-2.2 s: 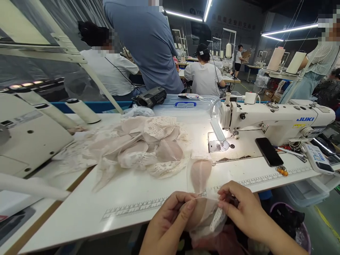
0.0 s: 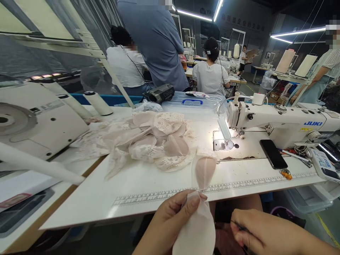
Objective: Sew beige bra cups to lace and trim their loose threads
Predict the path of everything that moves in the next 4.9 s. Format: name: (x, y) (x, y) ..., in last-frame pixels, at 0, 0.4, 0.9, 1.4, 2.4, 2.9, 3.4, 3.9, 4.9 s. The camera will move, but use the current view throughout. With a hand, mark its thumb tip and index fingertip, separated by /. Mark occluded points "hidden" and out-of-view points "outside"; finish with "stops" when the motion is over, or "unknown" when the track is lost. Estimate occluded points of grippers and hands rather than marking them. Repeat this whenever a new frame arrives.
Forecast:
beige bra cup with lace and mesh: (197, 230) (208, 226) (217, 225) (214, 229) (208, 232) (214, 222) (212, 216) (208, 219) (208, 219)
black thread snips: (242, 230) (226, 210) (231, 193) (244, 185) hidden hidden (239, 203) (219, 205) (218, 204)
left hand: (204, 193)/(203, 201) (210, 193)/(207, 211) (214, 197)/(205, 219) (217, 197)/(207, 217) (221, 197)/(208, 216) (213, 207)/(202, 209) (207, 204)/(208, 213) (208, 206)/(210, 211) (210, 208)/(211, 214)
right hand: (239, 241)/(241, 246) (223, 218)/(225, 216) (227, 200)/(227, 203) (240, 185)/(237, 189) (218, 244)/(213, 220) (223, 216)/(221, 221) (230, 203)/(228, 202) (224, 213)/(216, 203) (224, 210)/(217, 198)

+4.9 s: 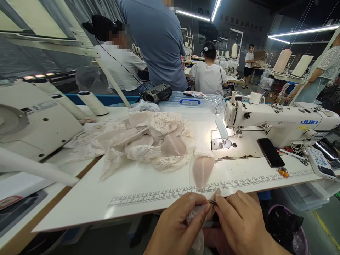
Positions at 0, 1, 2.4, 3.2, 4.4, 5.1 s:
beige bra cup with lace and mesh: (205, 218) (204, 219) (206, 219) (201, 208) (198, 205) (203, 206)
black thread snips: (214, 203) (228, 198) (234, 195) (248, 171) stops
left hand: (207, 206)/(208, 213) (207, 203)/(211, 209) (200, 199)/(203, 206) (207, 189)/(203, 206) (200, 186)/(200, 188) (203, 188)/(202, 201)
right hand: (221, 209)/(214, 197) (216, 204)/(217, 199) (219, 200)/(228, 210) (222, 191)/(222, 186) (225, 182)/(226, 195) (214, 198)/(216, 202)

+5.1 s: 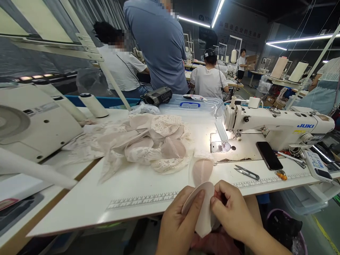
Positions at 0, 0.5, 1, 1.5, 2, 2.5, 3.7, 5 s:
beige bra cup with lace and mesh: (203, 209) (204, 208) (204, 208) (204, 208) (207, 205) (205, 215) (208, 219) (200, 223)
left hand: (203, 191)/(202, 204) (205, 190)/(204, 202) (205, 189)/(203, 204) (205, 189)/(203, 202) (203, 190)/(201, 205) (197, 191)/(199, 175) (214, 198)/(209, 192) (206, 189)/(202, 198)
right hand: (214, 201)/(216, 204) (214, 201)/(214, 203) (214, 199)/(214, 201) (213, 197)/(215, 202) (228, 184)/(224, 195) (214, 210)/(206, 216) (233, 187)/(231, 188) (219, 236)/(223, 235)

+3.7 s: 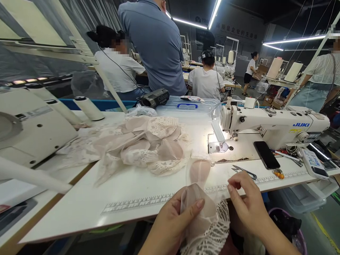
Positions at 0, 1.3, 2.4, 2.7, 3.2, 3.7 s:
beige bra cup with lace and mesh: (205, 220) (196, 224) (213, 227) (195, 226) (217, 218) (200, 215)
left hand: (210, 198)/(206, 193) (202, 190)/(198, 199) (213, 198)/(210, 212) (199, 191)/(197, 207) (180, 197)/(177, 205) (204, 201)/(204, 179)
right hand: (230, 187)/(228, 188) (216, 236)/(220, 235) (213, 205)/(218, 207) (239, 190)/(244, 199) (222, 185)/(225, 188) (221, 234)/(220, 214)

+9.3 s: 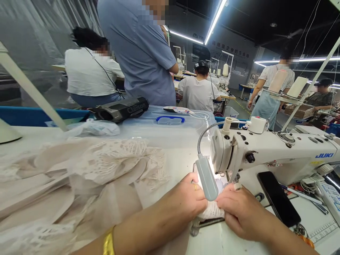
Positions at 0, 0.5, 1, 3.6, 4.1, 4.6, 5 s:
beige bra cup with lace and mesh: (211, 208) (217, 201) (217, 197) (217, 203) (215, 204) (212, 208) (208, 208)
right hand: (228, 210)/(218, 218) (230, 197)/(223, 196) (232, 193)/(226, 194) (231, 191)/(223, 190) (229, 207)/(226, 217) (227, 202)/(221, 209) (224, 199)/(220, 206)

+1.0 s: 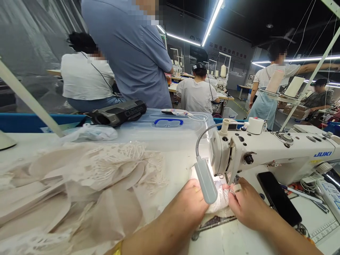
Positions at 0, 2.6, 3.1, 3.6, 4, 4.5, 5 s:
beige bra cup with lace and mesh: (218, 200) (218, 206) (215, 206) (213, 211) (209, 210) (202, 243) outside
black thread snips: (261, 197) (261, 197) (261, 197) (261, 197) (261, 197) (250, 207) hidden
right hand: (232, 194)/(226, 196) (231, 193)/(223, 193) (230, 209)/(227, 220) (227, 204)/(222, 212) (225, 201)/(221, 208) (247, 204)/(241, 204) outside

